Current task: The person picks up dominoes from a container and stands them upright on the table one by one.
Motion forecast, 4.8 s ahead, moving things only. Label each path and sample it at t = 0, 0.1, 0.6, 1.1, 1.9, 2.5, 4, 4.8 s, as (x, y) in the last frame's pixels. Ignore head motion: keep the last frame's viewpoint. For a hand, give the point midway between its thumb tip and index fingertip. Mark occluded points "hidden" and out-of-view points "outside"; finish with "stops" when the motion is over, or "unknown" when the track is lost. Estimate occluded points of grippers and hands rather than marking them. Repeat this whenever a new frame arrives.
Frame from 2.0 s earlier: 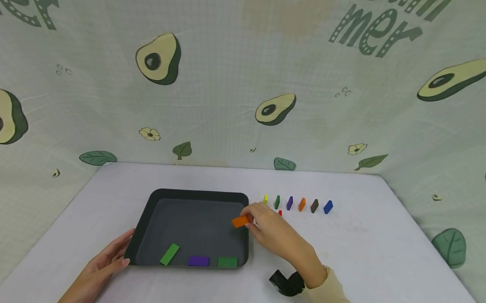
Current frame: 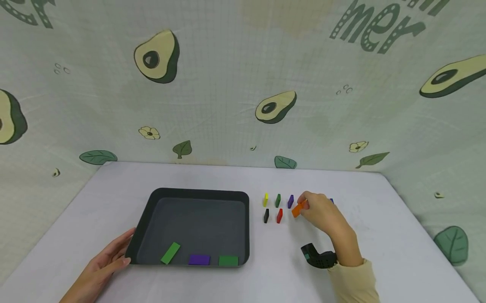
right hand: (304, 211) (303, 212) (299, 217) (296, 219) (294, 214) (239, 234) (220, 264) (220, 273)

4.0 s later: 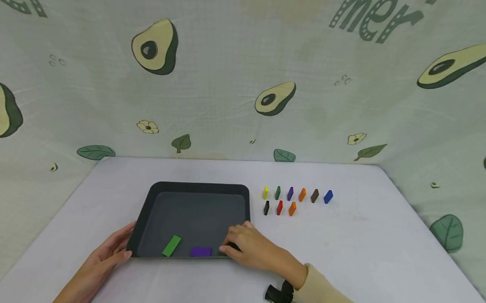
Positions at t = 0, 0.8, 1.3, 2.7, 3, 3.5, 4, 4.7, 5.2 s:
dark green domino: hidden (231, 252) (233, 251) (261, 219) (279, 205) (301, 194) (309, 201) (306, 208) (306, 208)
right hand: (221, 256) (221, 264) (224, 263) (265, 223) (284, 208) (309, 196) (314, 202) (310, 209) (310, 209)

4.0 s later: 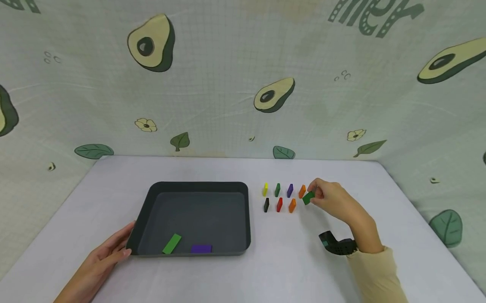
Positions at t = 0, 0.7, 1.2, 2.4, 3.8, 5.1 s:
right hand: (314, 199) (310, 206) (310, 206) (310, 208) (246, 244) (241, 251)

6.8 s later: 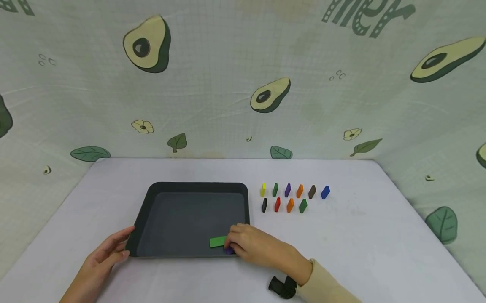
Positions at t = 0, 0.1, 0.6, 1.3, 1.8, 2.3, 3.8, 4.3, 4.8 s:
purple domino: (231, 250) (231, 250) (232, 250) (231, 250) (232, 250) (233, 250) (238, 246) (244, 240) (245, 236)
right hand: (229, 252) (229, 253) (231, 255) (228, 251) (222, 257) (225, 264) (235, 252) (246, 240) (252, 237)

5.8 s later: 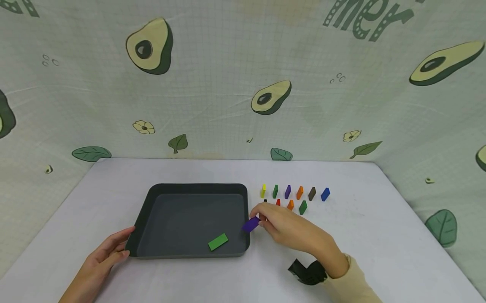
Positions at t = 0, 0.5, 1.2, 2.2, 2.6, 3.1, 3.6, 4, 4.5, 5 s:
purple domino: (251, 224) (262, 215) (287, 199) (319, 197) (317, 201) (317, 207) stops
right hand: (258, 225) (269, 217) (295, 201) (324, 198) (323, 202) (323, 205) stops

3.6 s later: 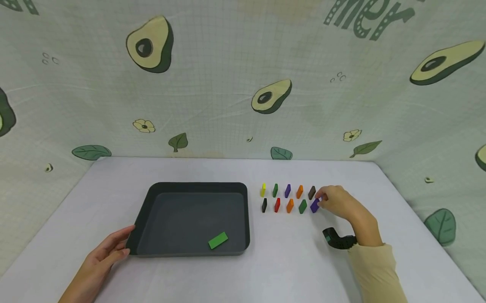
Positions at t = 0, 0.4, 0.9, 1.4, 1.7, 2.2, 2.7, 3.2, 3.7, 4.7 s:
right hand: (321, 206) (321, 207) (322, 207) (321, 207) (314, 201) (269, 215) (244, 231) (234, 240) (228, 246) (228, 247)

